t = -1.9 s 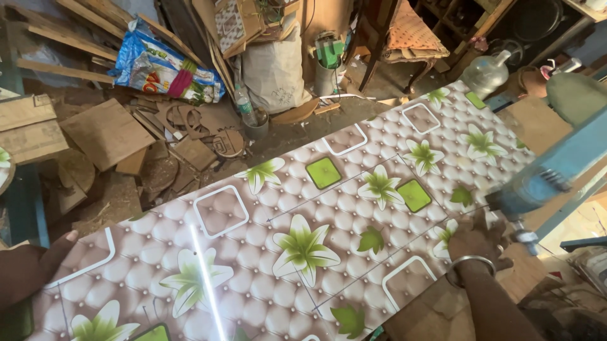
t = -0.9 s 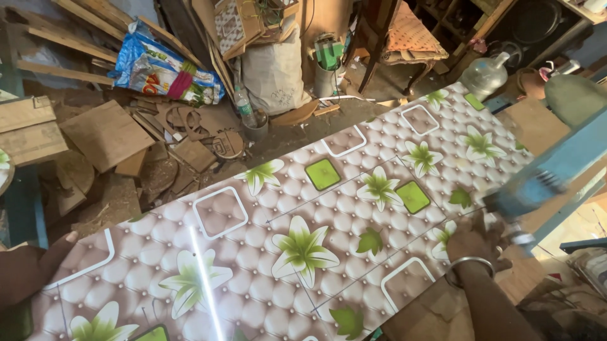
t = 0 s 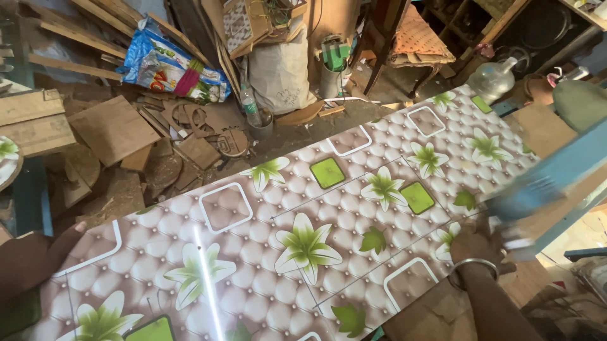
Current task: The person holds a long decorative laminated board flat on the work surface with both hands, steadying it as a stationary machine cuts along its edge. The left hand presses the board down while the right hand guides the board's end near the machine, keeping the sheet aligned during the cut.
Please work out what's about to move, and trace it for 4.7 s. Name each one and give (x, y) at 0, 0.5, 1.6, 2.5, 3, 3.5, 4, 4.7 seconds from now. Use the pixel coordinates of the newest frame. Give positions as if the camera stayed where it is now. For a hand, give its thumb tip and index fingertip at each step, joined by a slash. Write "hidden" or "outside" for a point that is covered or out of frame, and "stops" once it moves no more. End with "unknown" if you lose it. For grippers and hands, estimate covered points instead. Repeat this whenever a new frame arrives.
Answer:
left hand: (69, 253)/(82, 225) (66, 264)/(85, 227) (84, 259)/(96, 229) (83, 256)/(96, 225) (85, 255)/(95, 226) (82, 257)/(95, 225) (85, 256)/(95, 228) (85, 258)/(95, 230)
right hand: (470, 223)/(481, 223) (466, 231)/(475, 227) (457, 242)/(474, 225) (457, 242)/(477, 225) (458, 239)/(479, 224) stops

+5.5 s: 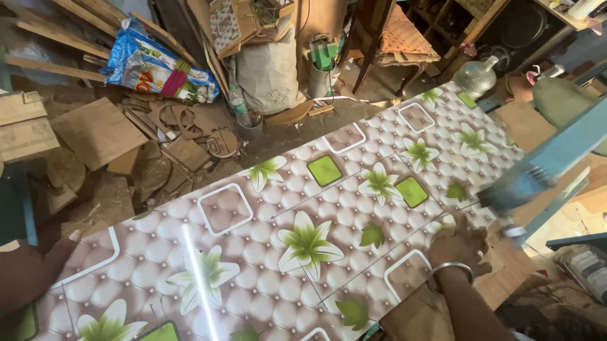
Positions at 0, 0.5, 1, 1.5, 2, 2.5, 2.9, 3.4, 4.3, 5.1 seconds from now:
left hand: (75, 259)/(76, 242) (73, 264)/(79, 237) (69, 267)/(79, 234) (63, 269)/(80, 229) (67, 267)/(80, 230) (64, 268)/(80, 230) (62, 266)/(80, 230) (61, 267)/(79, 230) stops

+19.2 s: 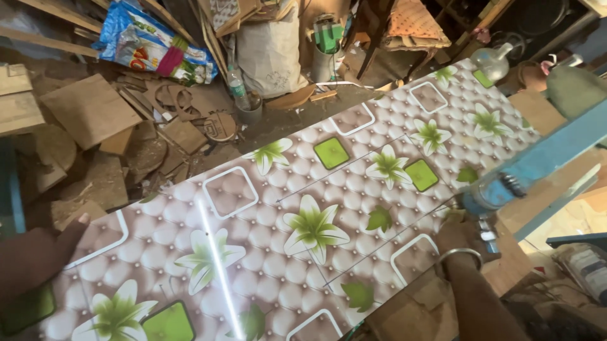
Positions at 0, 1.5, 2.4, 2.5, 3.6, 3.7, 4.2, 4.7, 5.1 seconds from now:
left hand: (67, 252)/(84, 215) (74, 249)/(89, 216) (75, 250)/(90, 215) (75, 250)/(91, 214) (86, 240)/(91, 219) (86, 235)/(90, 222) (79, 246)/(93, 216) (92, 227)/(82, 240) (102, 216)/(83, 247)
right hand: (455, 214)/(468, 212) (457, 209)/(464, 216) (463, 210)/(478, 205) (463, 211)/(475, 208) (467, 214)/(485, 200) (468, 214)/(485, 199) (472, 214)/(478, 221) (468, 211)/(483, 219) (448, 223)/(471, 214)

